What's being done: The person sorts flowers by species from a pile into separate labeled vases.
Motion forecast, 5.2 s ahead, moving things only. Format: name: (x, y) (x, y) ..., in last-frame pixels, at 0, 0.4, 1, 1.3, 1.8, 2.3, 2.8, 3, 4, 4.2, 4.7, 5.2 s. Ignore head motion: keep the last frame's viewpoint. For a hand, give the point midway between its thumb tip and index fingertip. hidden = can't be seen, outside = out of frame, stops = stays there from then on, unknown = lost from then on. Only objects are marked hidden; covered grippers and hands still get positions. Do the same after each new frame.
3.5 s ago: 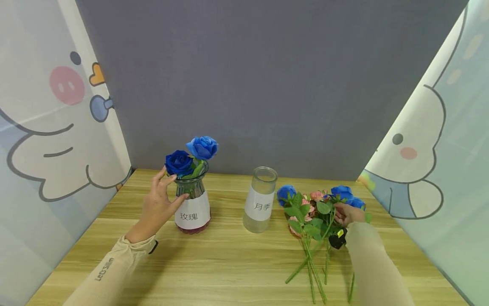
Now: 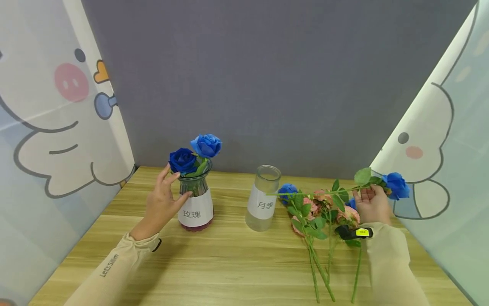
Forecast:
blue rose: (395, 185) (377, 180) (351, 165) (337, 162) (326, 156) (334, 137) (338, 111) (326, 102) (274, 93) (265, 95) (248, 86) (232, 114)
right hand: (380, 188) (363, 180) (334, 166) (322, 160) (311, 154) (318, 137) (319, 116) (307, 111) (255, 109) (245, 111) (232, 109) (218, 136)

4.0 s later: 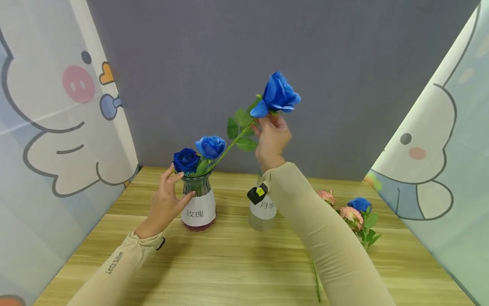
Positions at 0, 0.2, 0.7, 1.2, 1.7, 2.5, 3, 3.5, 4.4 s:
blue rose: (279, 94) (270, 97) (253, 88) (237, 115) (234, 128) (233, 132) (235, 135) (240, 141) (241, 142)
right hand: (259, 110) (250, 112) (237, 110) (222, 137) (219, 147) (219, 147) (219, 150) (221, 159) (248, 206)

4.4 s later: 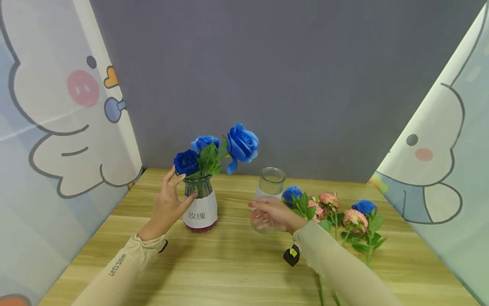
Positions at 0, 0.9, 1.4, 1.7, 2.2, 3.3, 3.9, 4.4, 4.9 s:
blue rose: (293, 196) (293, 196) (294, 196) (295, 197) (291, 199) (306, 182) (330, 186) (343, 205) (349, 190)
right hand: (250, 208) (294, 197) (299, 200) (302, 204) (305, 214) (309, 200) (326, 200) (332, 209) (338, 192)

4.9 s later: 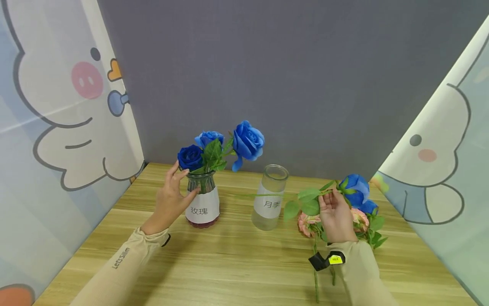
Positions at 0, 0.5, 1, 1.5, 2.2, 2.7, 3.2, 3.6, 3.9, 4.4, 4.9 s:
blue rose: (355, 190) (362, 171) (362, 156) (356, 140) (345, 116) (338, 111) (306, 113) (264, 103) (249, 114) (241, 120) (221, 121)
right hand: (342, 191) (346, 174) (341, 159) (336, 143) (315, 123) (298, 121) (272, 124) (243, 121) (231, 134) (224, 136) (209, 140)

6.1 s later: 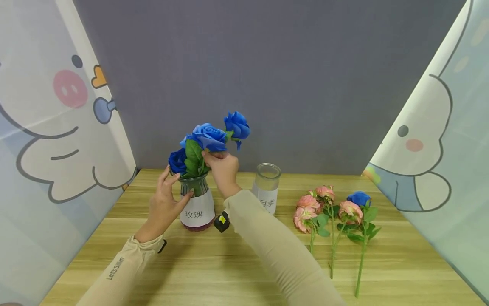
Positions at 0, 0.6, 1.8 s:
right hand: (200, 155) (199, 160) (229, 193)

